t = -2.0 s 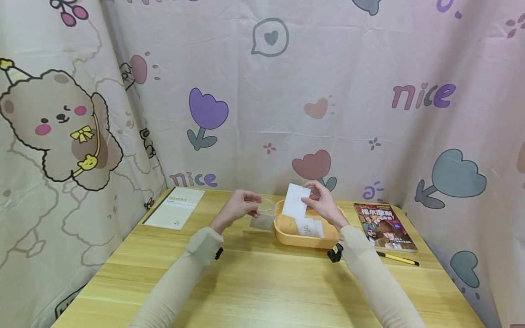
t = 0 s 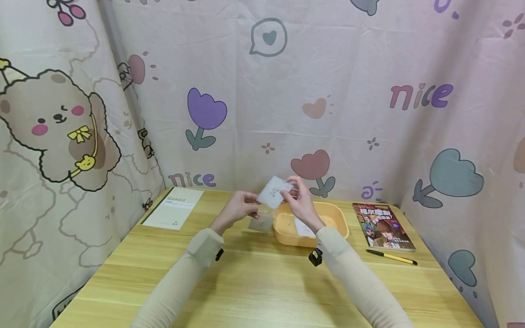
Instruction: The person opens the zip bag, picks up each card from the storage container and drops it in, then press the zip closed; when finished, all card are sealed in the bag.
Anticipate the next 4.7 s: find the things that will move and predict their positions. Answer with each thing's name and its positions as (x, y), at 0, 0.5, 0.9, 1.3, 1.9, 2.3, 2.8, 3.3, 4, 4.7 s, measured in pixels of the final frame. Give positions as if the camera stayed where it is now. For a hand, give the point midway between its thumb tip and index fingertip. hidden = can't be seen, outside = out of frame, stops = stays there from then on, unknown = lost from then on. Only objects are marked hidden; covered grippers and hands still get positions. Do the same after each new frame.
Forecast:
white paper card: (274, 192) (267, 200) (266, 203) (263, 209) (260, 222) (260, 222) (260, 221) hidden hidden hidden
right hand: (278, 188) (269, 193) (268, 194) (266, 201) (267, 204) (275, 205) (291, 208) (302, 221) stops

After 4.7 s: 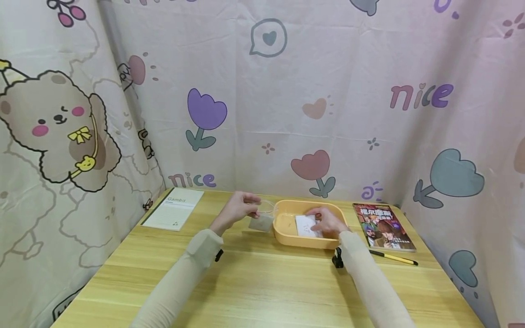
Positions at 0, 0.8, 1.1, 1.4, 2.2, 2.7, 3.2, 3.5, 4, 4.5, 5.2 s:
white paper card: (308, 226) (302, 219) (299, 215) (297, 213) (290, 203) (290, 195) (281, 189) (277, 186) (272, 193) (269, 197) (266, 202)
right hand: (304, 225) (302, 212) (300, 209) (298, 206) (292, 195) (295, 188) (286, 183) (283, 182) (275, 188) (269, 191) (267, 193)

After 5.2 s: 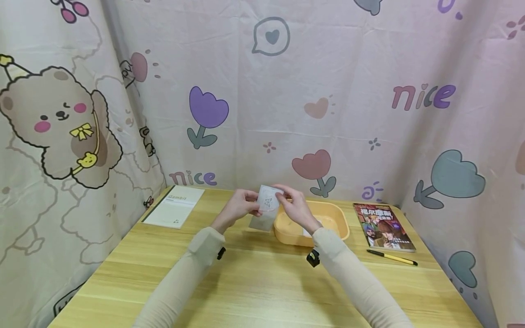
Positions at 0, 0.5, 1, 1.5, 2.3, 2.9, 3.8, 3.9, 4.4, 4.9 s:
white paper card: (267, 200) (267, 203) (264, 211) (261, 217) (261, 219) hidden hidden hidden hidden hidden
right hand: (268, 192) (268, 195) (267, 203) (270, 206) (283, 205) (296, 213) (315, 225) (314, 226) stops

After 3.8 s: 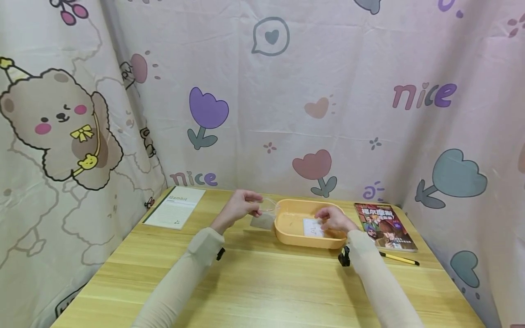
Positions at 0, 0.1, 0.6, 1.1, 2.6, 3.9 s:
white paper card: (313, 228) (313, 228) (313, 228) (313, 227) (314, 225) (298, 202)
right hand: (316, 225) (315, 226) (315, 229) (312, 228) (307, 217) (299, 194)

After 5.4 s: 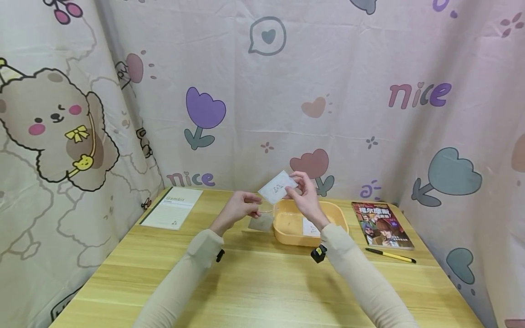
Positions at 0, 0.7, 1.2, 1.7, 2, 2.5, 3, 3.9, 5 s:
white paper card: (277, 187) (273, 195) (270, 198) (268, 203) (267, 202) (267, 203) (266, 206) (260, 219) hidden
right hand: (283, 183) (276, 189) (272, 189) (267, 195) (267, 194) (267, 195) (269, 198) (270, 203) (300, 219)

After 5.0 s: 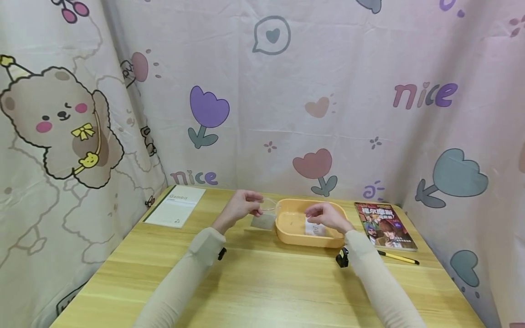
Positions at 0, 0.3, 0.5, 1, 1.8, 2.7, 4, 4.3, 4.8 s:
white paper card: (314, 227) (314, 227) (314, 227) (315, 226) (316, 223) (306, 213) (290, 190) (283, 185) (276, 191)
right hand: (302, 218) (310, 223) (311, 223) (310, 229) (310, 224) (305, 207) (293, 185) (284, 182) (278, 184)

